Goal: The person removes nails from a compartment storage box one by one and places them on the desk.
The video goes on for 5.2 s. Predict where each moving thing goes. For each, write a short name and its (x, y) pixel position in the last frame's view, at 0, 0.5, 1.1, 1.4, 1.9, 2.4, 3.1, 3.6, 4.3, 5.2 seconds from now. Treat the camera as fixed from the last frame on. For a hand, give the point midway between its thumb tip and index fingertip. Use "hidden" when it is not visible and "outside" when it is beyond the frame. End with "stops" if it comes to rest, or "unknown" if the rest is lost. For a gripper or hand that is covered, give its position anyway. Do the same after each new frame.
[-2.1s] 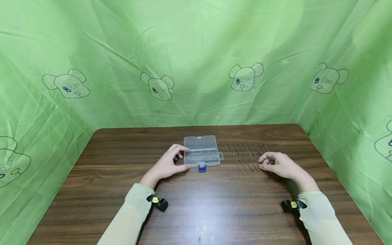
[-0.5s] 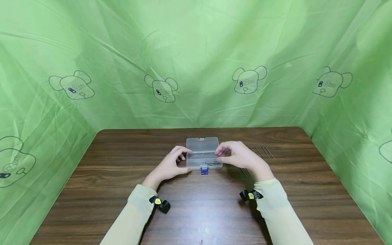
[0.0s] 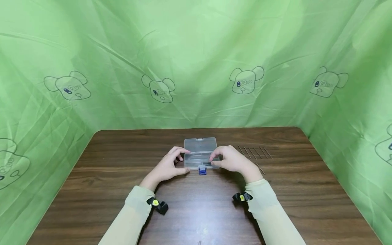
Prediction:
thin metal nail: hidden hidden hidden hidden hidden (207, 164) (206, 159) (205, 153) (242, 149) (264, 155)
right hand: (210, 163) (208, 165) (208, 166) (208, 167) (209, 167) (210, 166) (210, 161) (210, 155) (244, 150) (265, 157)

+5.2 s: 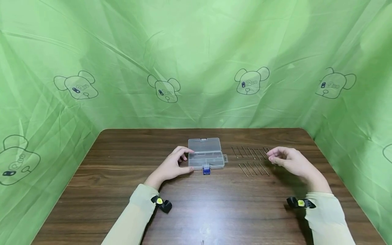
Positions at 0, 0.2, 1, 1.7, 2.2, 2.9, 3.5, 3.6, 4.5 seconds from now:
thin metal nail: (268, 156) (269, 163) (272, 168) stops
right hand: (269, 158) (269, 164) (270, 168) (270, 167) (270, 164) (252, 160) (215, 157) (213, 159) (212, 165)

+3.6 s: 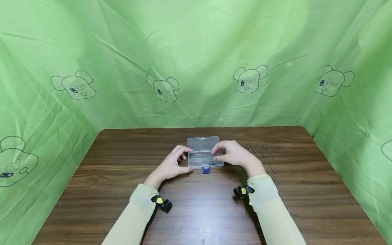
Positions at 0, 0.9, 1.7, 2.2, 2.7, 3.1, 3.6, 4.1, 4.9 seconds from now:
thin metal nail: hidden hidden hidden (210, 164) (209, 159) (209, 154) (211, 151) (221, 150) (268, 149)
right hand: (212, 158) (212, 164) (212, 165) (213, 166) (213, 163) (213, 157) (216, 154) (226, 151) (271, 151)

